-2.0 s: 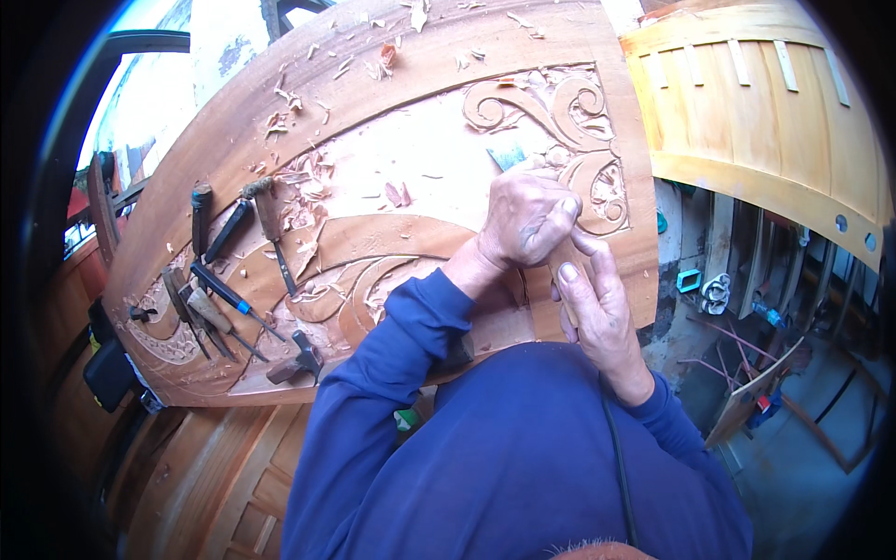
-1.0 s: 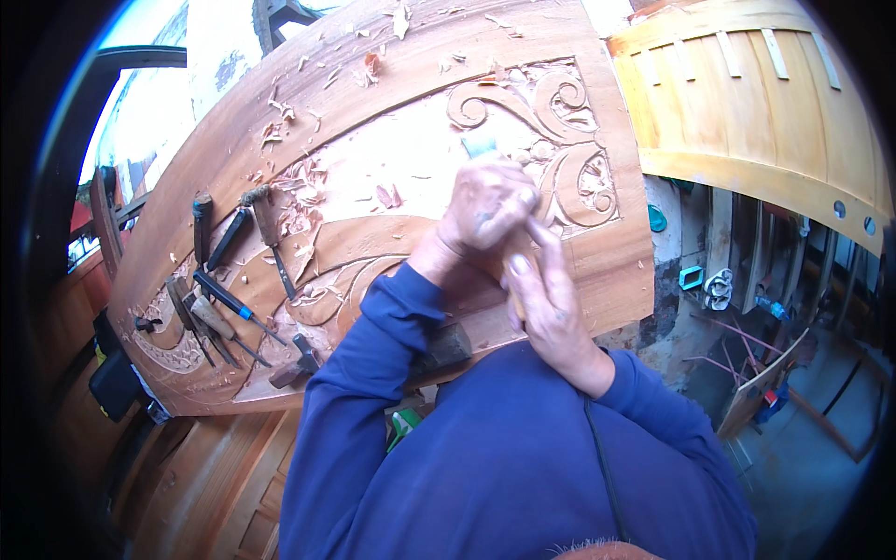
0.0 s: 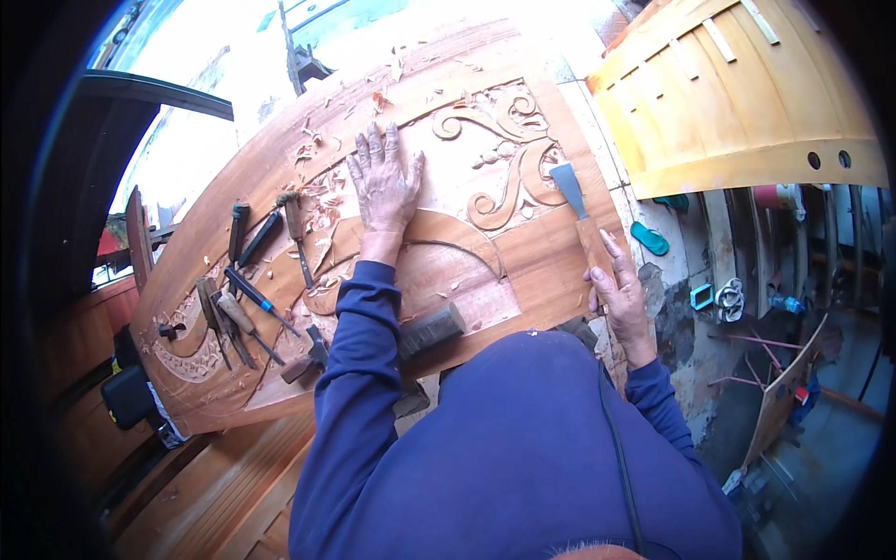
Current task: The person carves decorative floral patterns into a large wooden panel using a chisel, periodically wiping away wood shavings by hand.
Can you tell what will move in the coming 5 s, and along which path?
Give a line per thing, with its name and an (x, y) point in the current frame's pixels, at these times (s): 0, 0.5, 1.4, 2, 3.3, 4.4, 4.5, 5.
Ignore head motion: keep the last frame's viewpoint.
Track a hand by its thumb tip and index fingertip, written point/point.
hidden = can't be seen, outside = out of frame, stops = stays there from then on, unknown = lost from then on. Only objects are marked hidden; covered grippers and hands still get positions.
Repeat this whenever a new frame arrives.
wide flat chisel with wooden handle: (588, 231) (587, 225) (600, 239) (596, 234) (560, 226) (557, 222) (554, 222) (606, 199)
left hand: (418, 155)/(389, 124) (395, 150)/(362, 132) (398, 178)/(363, 162) (530, 193)/(527, 175) (569, 203)/(566, 204) (560, 196)/(554, 205) (558, 198)/(551, 207) (605, 205)/(599, 167)
right hand: (595, 270)/(602, 235) (596, 261)/(600, 228) (620, 270)/(609, 237) (619, 265)/(604, 228) (588, 243)/(574, 214) (578, 233)/(563, 208) (575, 235)/(560, 210) (629, 222)/(622, 193)

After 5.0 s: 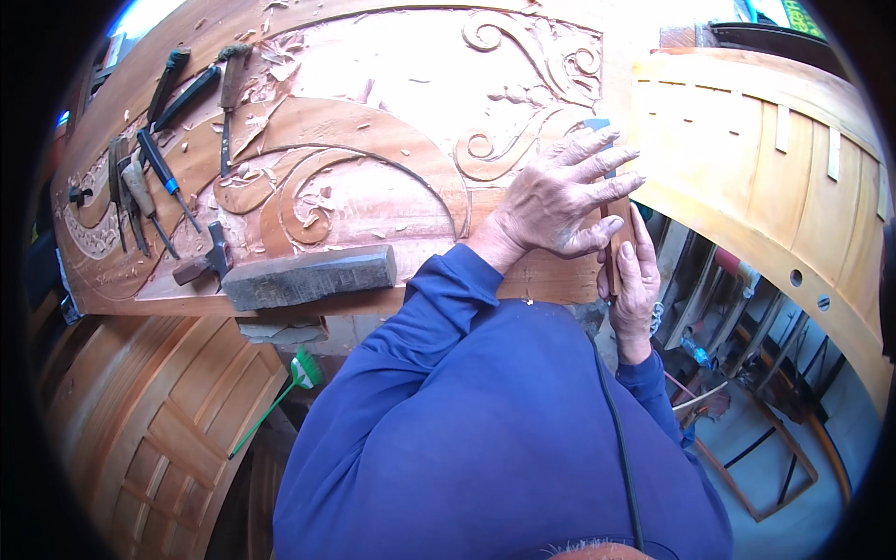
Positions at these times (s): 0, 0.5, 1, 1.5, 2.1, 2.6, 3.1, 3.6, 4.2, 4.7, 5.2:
wide flat chisel with wooden handle: (615, 206) (629, 199) (622, 54) (520, 36) (485, 46) (520, 39) (490, 55) (497, 54) (515, 34) (492, 56) (577, 28)
left hand: (620, 221)/(637, 180) (516, 156)/(518, 133) outside outside outside outside outside outside outside outside outside
right hand: (627, 245)/(632, 209) (652, 250)/(663, 217) (681, 13)/outside outside outside outside outside outside outside outside outside

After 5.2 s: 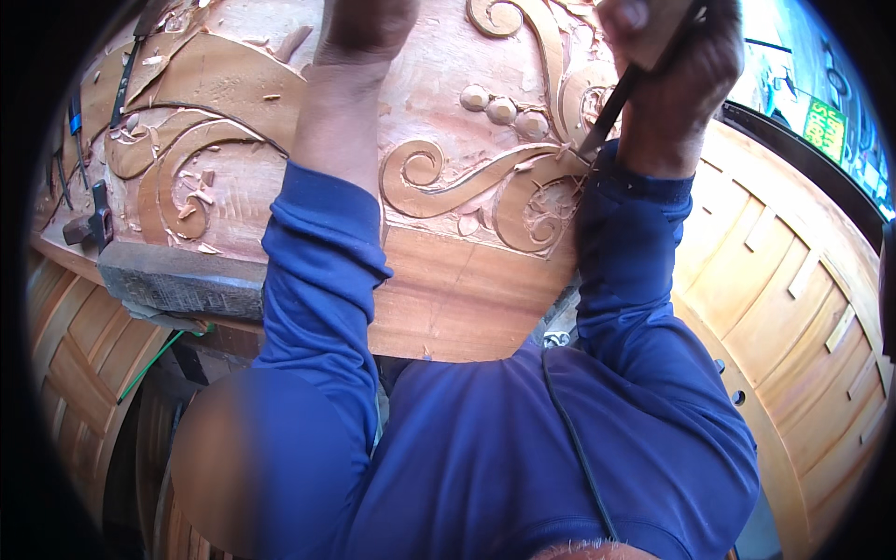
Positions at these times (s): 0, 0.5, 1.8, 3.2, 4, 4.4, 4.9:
wide flat chisel with wooden handle: (641, 62) (535, 37) (482, 73) (479, 51) (457, 53) (568, 30) (667, 186)
right hand: outside outside outside outside outside outside (740, 222)/(757, 188)

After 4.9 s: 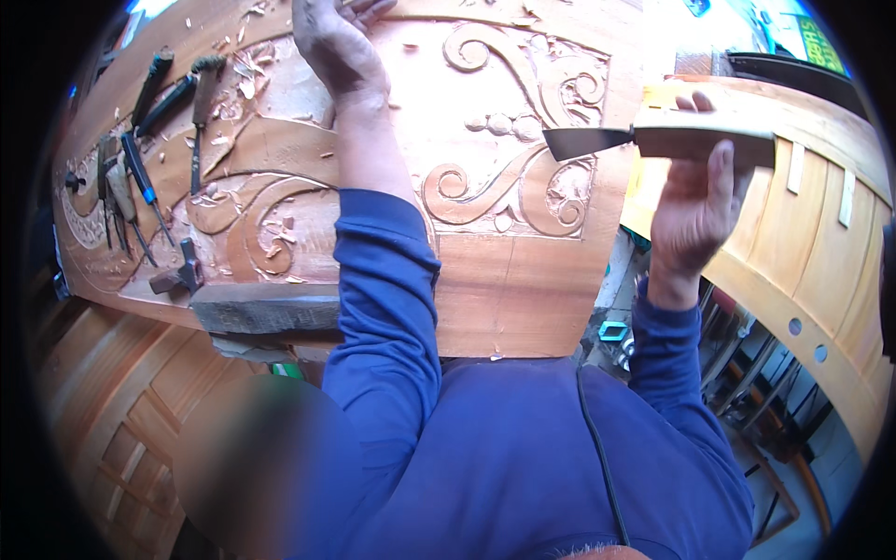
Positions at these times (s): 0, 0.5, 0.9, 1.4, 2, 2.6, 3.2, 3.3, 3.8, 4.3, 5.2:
wide flat chisel with wooden handle: (655, 143) (604, 230) (588, 258) (593, 268) (588, 273) (640, 264) (741, 237) (749, 238) (758, 231) (654, 22) (474, 9)
left hand: outside outside (435, 39)/(420, 3) (471, 162)/(446, 107) (473, 245)/(457, 197) (473, 264)/(473, 218) (435, 244)/(431, 217) (433, 241)/(429, 213) (451, 236)/(418, 205) (416, 52)/(373, 18) outside
right hand: (728, 147)/(736, 111) (623, 292)/(635, 259) (581, 317)/(587, 268) (570, 319)/(582, 265) (575, 331)/(585, 276) (669, 308)/(712, 275) (781, 251)/(772, 218) (786, 247)/(780, 220) (790, 229)/(785, 202) outside outside

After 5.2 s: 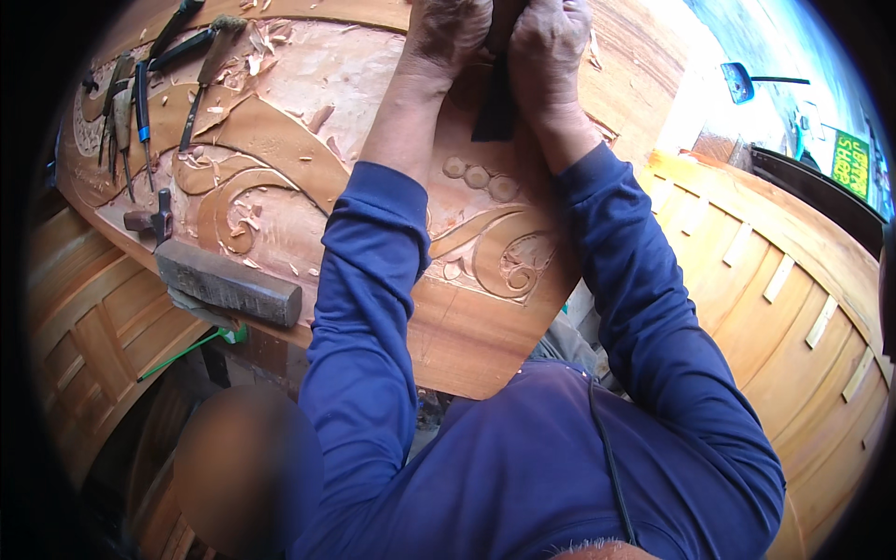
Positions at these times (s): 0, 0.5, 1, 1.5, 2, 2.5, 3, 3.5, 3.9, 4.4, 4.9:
wide flat chisel with wooden handle: (501, 49) (498, 70) (511, 70) (516, 77) (547, 90) (486, 55) (496, 70) (541, 95) (615, 62) (500, 67) (509, 80)
right hand: outside outside outside outside (631, 6)/outside outside outside (614, 9)/outside outside outside outside

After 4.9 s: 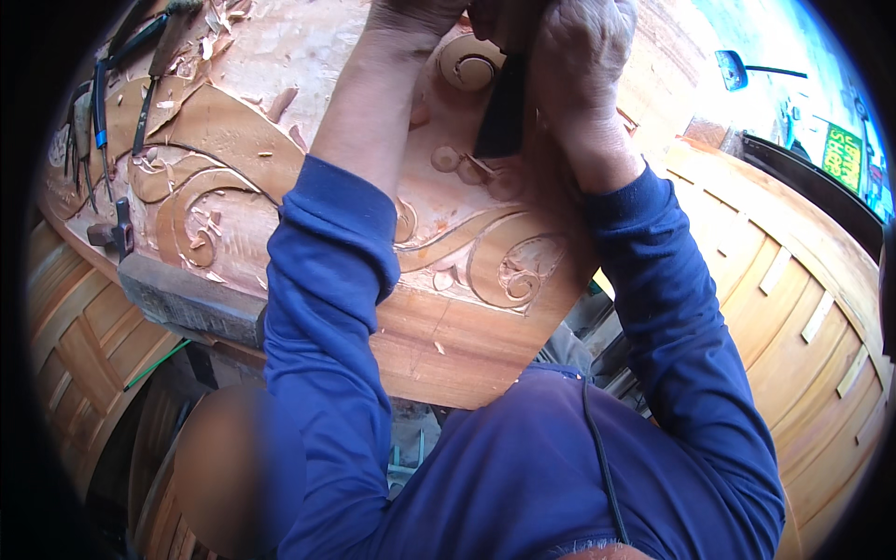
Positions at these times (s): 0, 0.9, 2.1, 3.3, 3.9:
wide flat chisel with wooden handle: (515, 50) (506, 25) (520, 35) (439, 31) (514, 46)

